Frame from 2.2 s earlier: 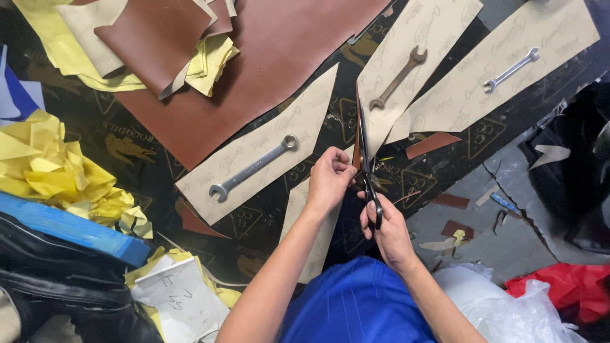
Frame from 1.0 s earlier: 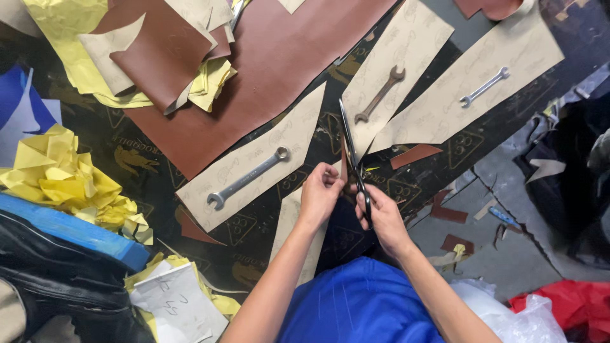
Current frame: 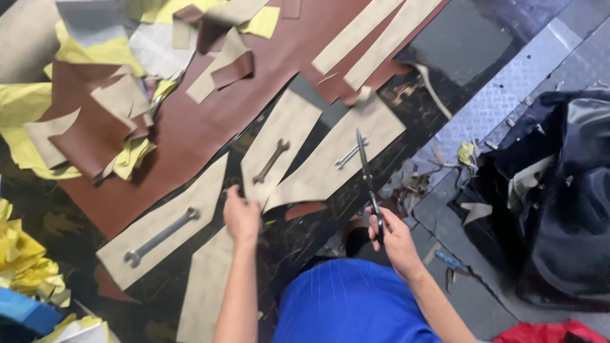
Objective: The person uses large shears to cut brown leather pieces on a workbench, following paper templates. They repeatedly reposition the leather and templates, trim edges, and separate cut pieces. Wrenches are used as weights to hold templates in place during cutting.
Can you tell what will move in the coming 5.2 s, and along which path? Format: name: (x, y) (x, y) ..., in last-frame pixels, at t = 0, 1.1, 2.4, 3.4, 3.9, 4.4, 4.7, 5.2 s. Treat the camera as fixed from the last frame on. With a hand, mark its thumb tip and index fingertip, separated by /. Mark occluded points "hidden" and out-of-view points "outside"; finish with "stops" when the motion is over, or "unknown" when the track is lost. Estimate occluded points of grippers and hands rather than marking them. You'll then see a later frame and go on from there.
large black-handled shears: (369, 186) (390, 120) outside outside (501, 41) (494, 15) stops
small silver open-ended wrench: (351, 153) (347, 163) (432, 34) (432, 34) (432, 34) (432, 34) (431, 25) (430, 23)
left hand: (254, 203)/(237, 190) (344, 179)/(336, 157) (429, 81)/(423, 62) (382, 157)/(366, 149) (454, 109)/(438, 106) (445, 54)/(427, 44) (445, 44)/(417, 35) (445, 44)/(414, 35)
right hand: (374, 218)/(366, 214) (400, 146)/(388, 144) outside (542, 18)/(544, 4) (554, 34)/(530, 26) outside outside outside

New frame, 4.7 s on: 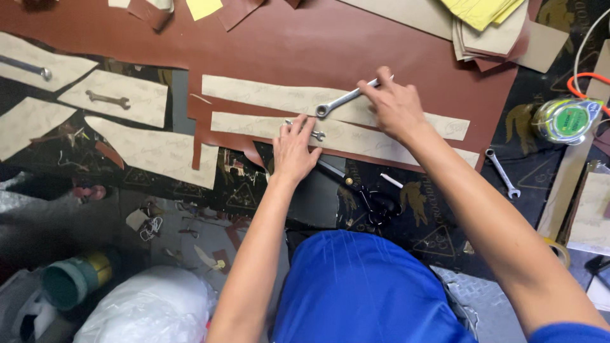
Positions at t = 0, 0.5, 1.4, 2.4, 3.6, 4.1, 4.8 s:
large black-handled shears: (350, 182) (350, 182) (350, 182) (350, 182) (350, 182) (353, 223) outside
small silver open-ended wrench: (306, 130) (300, 128) (316, 141) stops
large silver ratchet wrench: (353, 94) (347, 104) (373, 156) stops
medium silver combination wrench: (502, 172) (502, 172) hidden (540, 160) (262, 150) stops
long curved beige paper template: (335, 104) (335, 104) (335, 119) (365, 111) stops
left hand: (319, 152)/(312, 118) (317, 152)/(309, 116) (277, 121)/(262, 94) (262, 144)/(254, 127) (280, 194)/(279, 178) (339, 237)/(333, 216) (482, 214)/(481, 199)
right hand: (376, 109)/(366, 88) (375, 113)/(372, 109) (446, 136)/(451, 123) (534, 178)/(547, 176) (392, 220)/(411, 204) (389, 255)/(388, 240) outside

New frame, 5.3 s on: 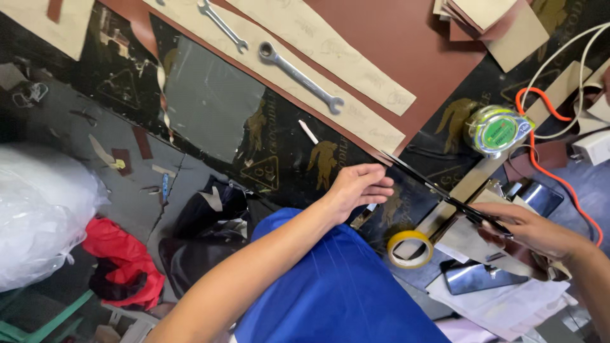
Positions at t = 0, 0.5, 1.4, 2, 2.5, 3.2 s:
large black-handled shears: (443, 194) (424, 183) (399, 164) (381, 152) (370, 144) (353, 125)
long thin brown leather strip: (377, 156) (365, 150) (361, 147) (360, 144) (349, 147) (345, 151)
left hand: (380, 172)/(385, 171) (373, 161)/(375, 167) (372, 164)/(371, 169) (375, 176)/(374, 182) (370, 191)/(367, 197) (369, 212)/(364, 216)
right hand: (489, 223)/(469, 212) (467, 210)/(450, 197) (445, 193)/(427, 179) (428, 187)/(411, 176) (421, 177)/(401, 165) (411, 161)/(388, 152)

